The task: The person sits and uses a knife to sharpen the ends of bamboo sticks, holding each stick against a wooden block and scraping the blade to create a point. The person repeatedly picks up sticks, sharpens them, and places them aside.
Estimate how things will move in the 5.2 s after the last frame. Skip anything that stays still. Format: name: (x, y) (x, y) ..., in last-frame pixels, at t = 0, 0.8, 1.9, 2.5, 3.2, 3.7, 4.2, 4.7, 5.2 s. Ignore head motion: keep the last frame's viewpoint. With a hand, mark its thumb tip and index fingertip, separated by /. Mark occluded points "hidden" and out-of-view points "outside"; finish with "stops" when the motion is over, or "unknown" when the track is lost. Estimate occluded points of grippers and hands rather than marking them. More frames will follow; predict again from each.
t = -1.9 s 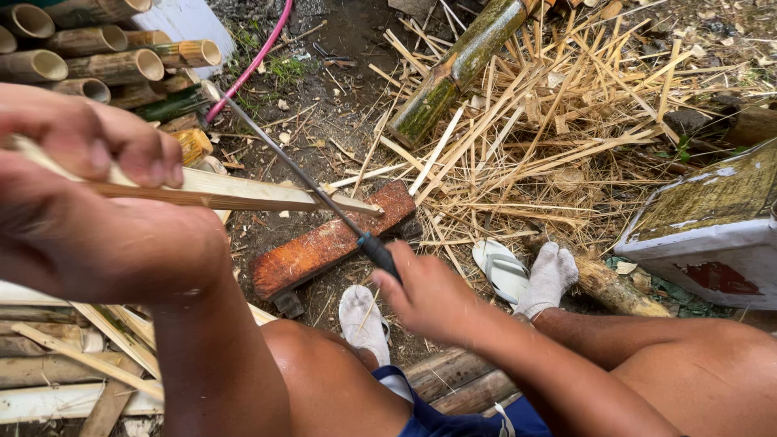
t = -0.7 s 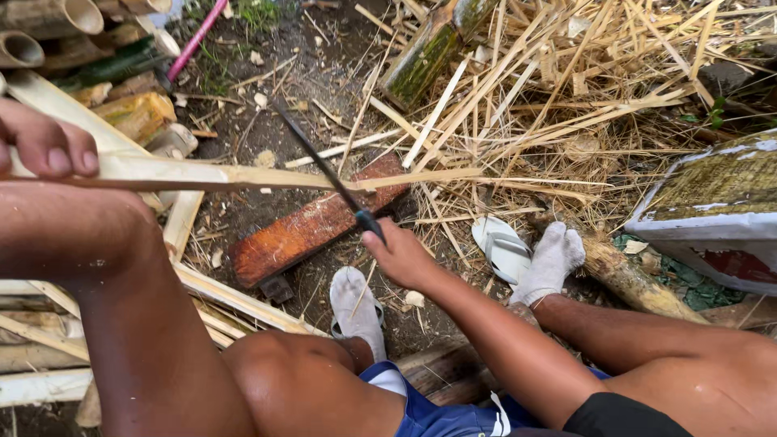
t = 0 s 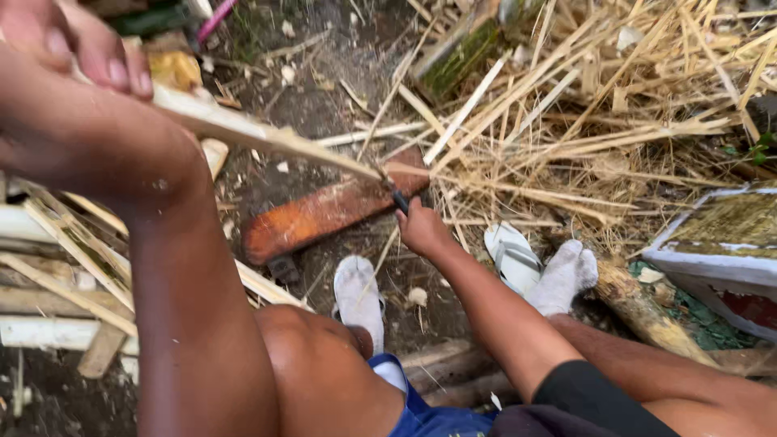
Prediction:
long knife with black handle: (381, 174) (407, 211) (274, 185) (360, 200) (398, 214) (284, 177) (361, 213) (404, 208) (262, 173)
green-backed bamboo stick: (182, 109) (107, 130) (4, 164) outside outside (75, 161) outside outside (12, 137)
left hand: outside/(70, 82) outside outside/(3, 140) outside/(1, 141) outside outside/(32, 168) outside/(11, 181) outside outside/(20, 141)
right hand: (398, 210)/(411, 213) (427, 260)/(439, 253) (347, 289)/(355, 269) (366, 236)/(379, 236) (404, 251)/(413, 255) (339, 284)/(356, 278) (380, 261)/(388, 265) (419, 253)/(428, 267) (325, 296)/(344, 277)

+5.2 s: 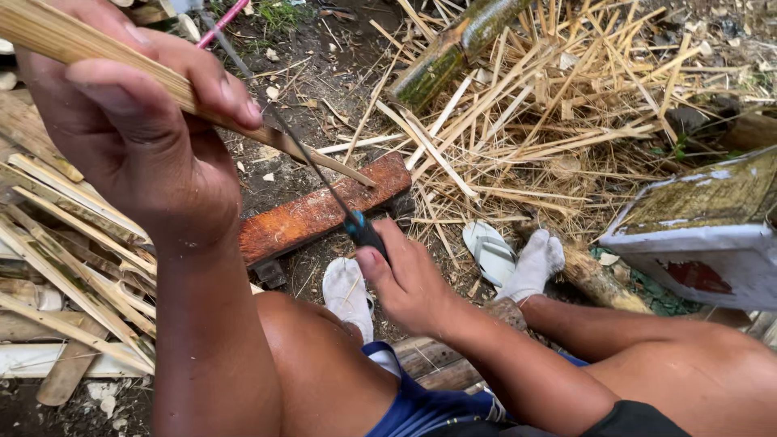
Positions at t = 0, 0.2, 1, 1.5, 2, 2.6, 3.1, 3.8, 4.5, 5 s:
long knife with black handle: (303, 152) (291, 152) (337, 175) (376, 205) (370, 213) (323, 194) (379, 214) (336, 218) (337, 215) (393, 222)
green-backed bamboo stick: (176, 87) (171, 94) (127, 100) (116, 117) (112, 114) (148, 125) (109, 132) (67, 155) (75, 160) (35, 176)
left hand: (46, 132)/(166, 96) (41, 134)/(157, 99) (6, 138)/(98, 105) outside/(64, 106) outside/(45, 93) (14, 71)/(53, 80) (1, 104)/(70, 102) outside/(9, 131) outside outside
right hand: (361, 250)/(367, 245) (362, 250)/(367, 247) (366, 227)/(373, 240) (381, 230)/(392, 242) (389, 250)/(394, 255) (342, 233)/(351, 241) (392, 245)/(404, 258) (362, 260)/(368, 258) (363, 260)/(368, 265) (414, 259)/(424, 265)

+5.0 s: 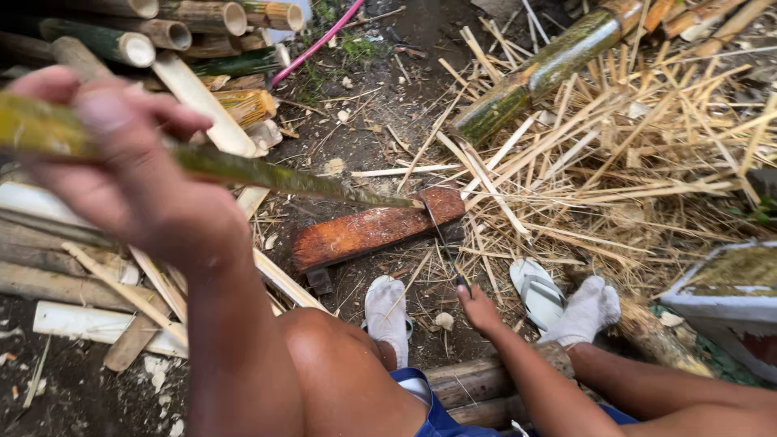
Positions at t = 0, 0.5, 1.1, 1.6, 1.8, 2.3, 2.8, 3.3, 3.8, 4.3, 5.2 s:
long knife with black handle: (443, 243) (333, 224) (320, 264) (398, 223) (329, 245) (449, 245) (506, 233) (465, 246) (462, 237) (391, 182) (418, 194)
green-backed bamboo stick: (194, 160) (327, 265) (309, 267) (307, 269) (307, 261) (325, 170) (326, 88) (330, 69) (337, 90) (336, 125) (321, 138)
left hand: (132, 109)/(111, 105) (260, 259)/(221, 283) (179, 288)/(232, 305) (150, 340)/(186, 313) (166, 302)/(223, 298) (263, 113)/(244, 96) (349, 95)/(334, 96) (363, 86)/(345, 78) (362, 80)/(359, 91) (301, 125)/(334, 123) (239, 121)/(273, 118)
right hand: (459, 283)/(468, 291) (468, 384)/(456, 363) (457, 401)/(454, 365) (434, 316)/(440, 319) (451, 390)/(444, 358) (458, 285)/(464, 302) (500, 272)/(496, 288) (474, 289)/(476, 301) (465, 286)/(474, 282) (433, 277)/(443, 258) (425, 243)/(437, 238)

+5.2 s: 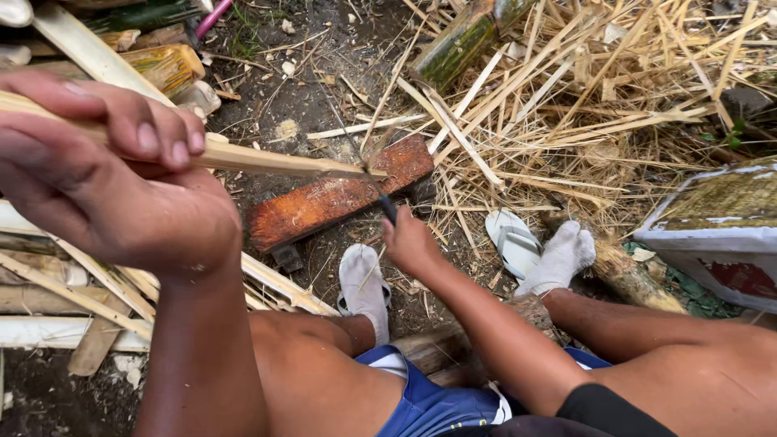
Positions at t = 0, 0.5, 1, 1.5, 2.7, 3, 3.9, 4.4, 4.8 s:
long knife with black handle: (364, 168) (388, 187) (355, 174) (257, 148) (377, 175) (394, 210) (339, 171) (342, 185) (383, 208)
green-backed bamboo stick: (164, 143) (123, 144) (114, 128) (126, 120) (180, 125) (156, 143) (220, 169) (171, 163) (131, 165)
left hand: outside/(82, 125) outside outside/(58, 125) outside/(60, 126) outside/(58, 101) outside/(19, 114) (50, 128)/(130, 154) outside/(76, 149) outside/(53, 157)
right hand: (378, 221)/(392, 213) (404, 225)/(414, 228) (383, 242)/(389, 231) (338, 245)/(346, 220) (389, 223)/(399, 224) (414, 259)/(423, 253) (370, 234)/(390, 227) (381, 247)/(389, 230) (406, 253)/(418, 246)

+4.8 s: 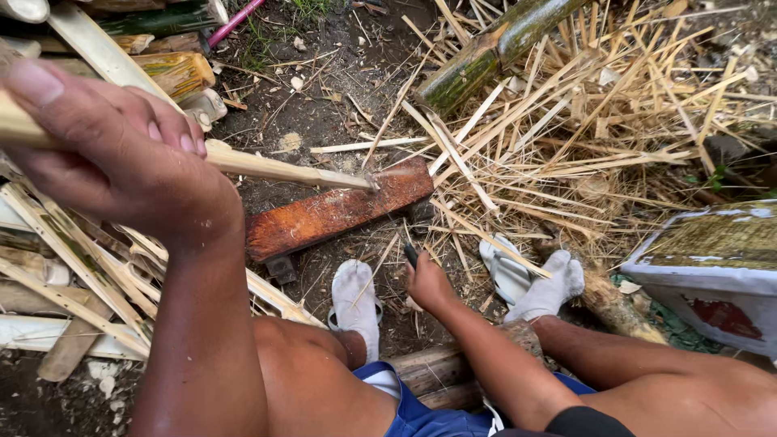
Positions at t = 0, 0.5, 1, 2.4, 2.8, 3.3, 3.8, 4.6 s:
long knife with black handle: (391, 218) (390, 213) (319, 185) (391, 211) (342, 165) (395, 214) (380, 197) (338, 160)
green-backed bamboo stick: (200, 154) (198, 150) (245, 167) (170, 128) (216, 123) (152, 114) (187, 125) (186, 110)
left hand: (27, 88)/(128, 140) (26, 97)/(116, 143) (106, 98)/(180, 172) outside/(94, 125) (110, 104)/(182, 107) (64, 67)/(158, 99) (150, 58)/(172, 122) (107, 113)/(199, 102)
right hand: (410, 265)/(421, 259) (406, 260)/(416, 260) (369, 262)/(379, 238) (400, 255)/(412, 253) (371, 246)/(385, 236) (399, 252)/(413, 252) (393, 248)/(406, 242) (380, 245)/(388, 235)

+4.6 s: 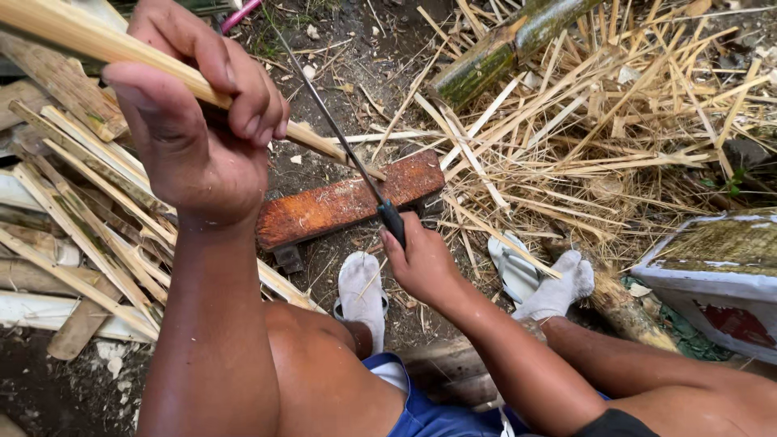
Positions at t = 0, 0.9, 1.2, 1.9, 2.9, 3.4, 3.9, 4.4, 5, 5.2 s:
long knife with black handle: (346, 148) (360, 156) (386, 195) (398, 205) (390, 200) (396, 195) (403, 204) (396, 207) (430, 224) (503, 201)
green-backed bamboo stick: (200, 87) (206, 107) (193, 131) (278, 90) (102, 268) (110, 301) stops
brown-backed bamboo stick: hidden hidden hidden hidden (166, 276) (166, 276) (166, 276) (141, 273) (165, 129) (288, 76)
left hand: (126, 83)/(214, 80) (48, 109)/(137, 81) (36, 128)/(108, 95) (301, 70)/(296, 77) (205, 328)/(216, 333) (238, 314)/(217, 315) (220, 318)/(220, 320) (221, 305)/(235, 314) (200, 141)/(222, 136) (314, 88)/(315, 84)
right hand: (386, 235)/(394, 225) (383, 227)/(397, 223) (403, 248)/(414, 246) (413, 254)/(424, 251) (417, 275)/(430, 265) (412, 273)/(425, 258) (416, 279)/(428, 259) (424, 282)/(437, 254) (453, 268)/(468, 266) (499, 251)/(507, 256)

